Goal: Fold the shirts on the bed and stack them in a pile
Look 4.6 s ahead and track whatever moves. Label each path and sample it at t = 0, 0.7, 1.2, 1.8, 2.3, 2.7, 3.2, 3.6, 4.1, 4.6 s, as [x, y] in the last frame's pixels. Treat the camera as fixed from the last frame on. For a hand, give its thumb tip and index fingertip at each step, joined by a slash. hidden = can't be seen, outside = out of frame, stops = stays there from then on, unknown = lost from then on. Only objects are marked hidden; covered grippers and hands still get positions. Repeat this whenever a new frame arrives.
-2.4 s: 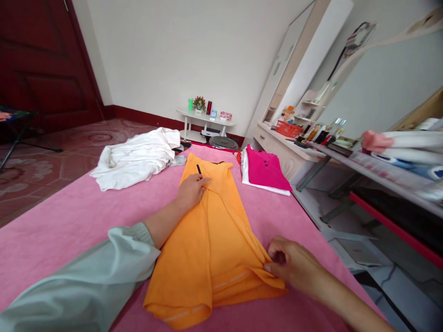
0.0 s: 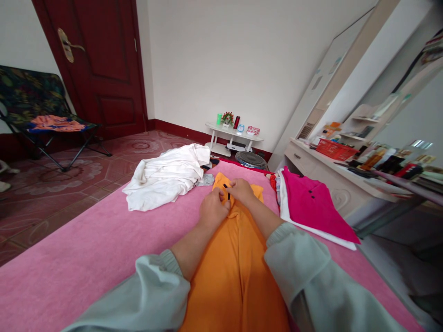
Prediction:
orange printed T-shirt: [235, 254] [236, 259] [235, 260] [234, 263] [233, 273] [236, 290] [245, 320] [240, 272] [237, 245] [247, 248]
left hand: [227, 202]/[225, 196] [220, 200]/[223, 192] [221, 199]/[226, 190] [239, 214]/[233, 198] [231, 217]/[228, 199] [195, 268]/[213, 253] outside unknown
right hand: [228, 188]/[228, 188] [228, 207]/[229, 194] [261, 217]/[254, 212] [248, 206]/[247, 196] [259, 236]/[255, 218] outside/[280, 319] outside unknown

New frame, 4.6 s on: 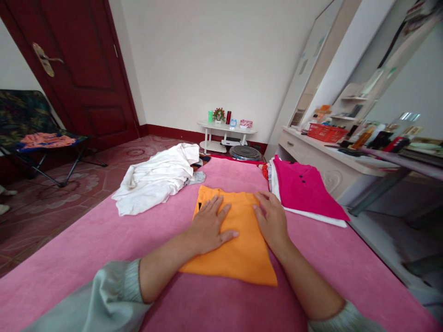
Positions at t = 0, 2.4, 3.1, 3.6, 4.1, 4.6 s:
orange printed T-shirt: [237, 238] [202, 224] [245, 242] [242, 242] [239, 232] [239, 234]
left hand: [239, 234]/[232, 205] [170, 263]/[153, 275] [203, 250]/[205, 247] [219, 205]/[218, 191] [230, 215]/[234, 200] [237, 222]/[234, 205]
right hand: [255, 205]/[251, 195] [201, 172]/[201, 175] [279, 222]/[278, 213] [263, 206]/[256, 200] [245, 214]/[244, 198] [239, 220]/[240, 203]

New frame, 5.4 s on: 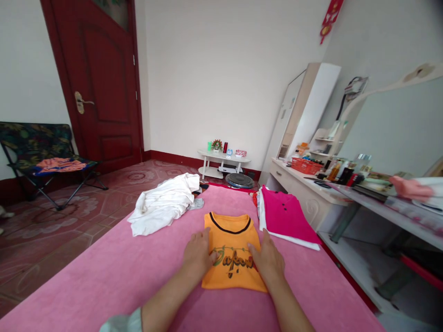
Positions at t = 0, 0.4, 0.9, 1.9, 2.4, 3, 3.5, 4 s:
orange printed T-shirt: [233, 252] [235, 243] [227, 229] [273, 211] [284, 207] [285, 213] [272, 212] [272, 212]
left hand: [215, 252]/[209, 230] [221, 255]/[228, 250] [230, 259]/[240, 254] [223, 248]/[229, 252] [223, 250]/[229, 254] [220, 252]/[227, 254] [213, 251]/[224, 251] [133, 209]/[116, 208]
right hand: [253, 245]/[263, 231] [248, 245]/[243, 236] [236, 240]/[236, 245] unknown

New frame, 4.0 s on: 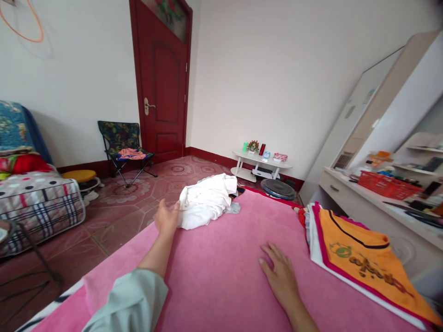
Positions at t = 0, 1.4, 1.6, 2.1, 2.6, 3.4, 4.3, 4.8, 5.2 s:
loose white T-shirt: [206, 200] [253, 246] [258, 251] [264, 251] [277, 261] [271, 269] [270, 255] [279, 270] [293, 273]
left hand: [179, 202]/[166, 198] [248, 247]/[253, 242] [240, 253]/[241, 231] [241, 257]/[248, 226] [244, 264]/[247, 261] [263, 282]/[265, 244] [232, 199]/[227, 200] [253, 235]/[249, 221] [252, 244]/[249, 246]
right hand: [263, 258]/[261, 247] [290, 253]/[287, 246] [298, 250]/[292, 240] [291, 239]/[290, 228] [334, 240]/[343, 231] [297, 241]/[289, 241] [329, 237]/[335, 222] [332, 255]/[331, 244] [380, 249]/[410, 241]

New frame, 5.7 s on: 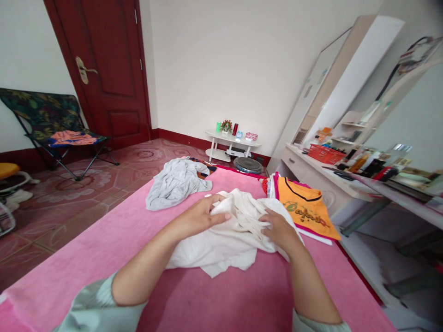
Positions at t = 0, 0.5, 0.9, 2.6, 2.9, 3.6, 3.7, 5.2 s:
loose white T-shirt: [232, 231] [261, 238] [266, 235] [222, 215] [228, 197] [225, 197] [224, 195] [226, 256]
left hand: [231, 217]/[232, 209] [238, 317]/[265, 275] [245, 277]/[246, 265] [160, 237]/[183, 223] [183, 207]/[186, 208] [184, 207]/[186, 201] [177, 200]/[181, 194] outside
right hand: [265, 229]/[259, 218] [323, 216]/[325, 214] [340, 216]/[342, 214] [262, 267]/[258, 248] [274, 215]/[268, 212] [259, 222]/[256, 215] [266, 209]/[262, 205] outside

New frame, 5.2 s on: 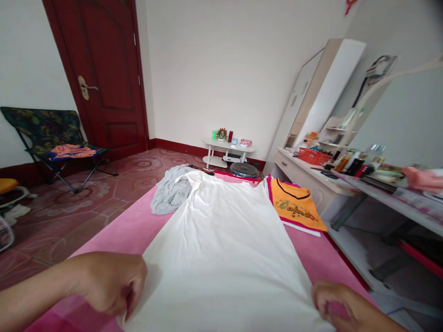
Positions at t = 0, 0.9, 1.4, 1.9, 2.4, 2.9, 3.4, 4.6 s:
loose white T-shirt: [225, 244] [231, 229] [221, 227] [219, 228] [233, 231] [228, 227] [224, 222] [225, 226]
left hand: [117, 310]/[126, 326] [227, 219]/[227, 208] [225, 217]/[224, 207] [225, 217]/[225, 207] [225, 217]/[225, 208] [225, 217]/[225, 207] [225, 216]/[226, 207] [198, 178]/[192, 172]
right hand: [321, 313]/[327, 320] [265, 202]/[266, 197] [242, 199]/[239, 196] [244, 198]/[243, 196] [302, 196]/[303, 195] [254, 190]/[253, 182] [252, 186]/[253, 186] [231, 211]/[232, 204]

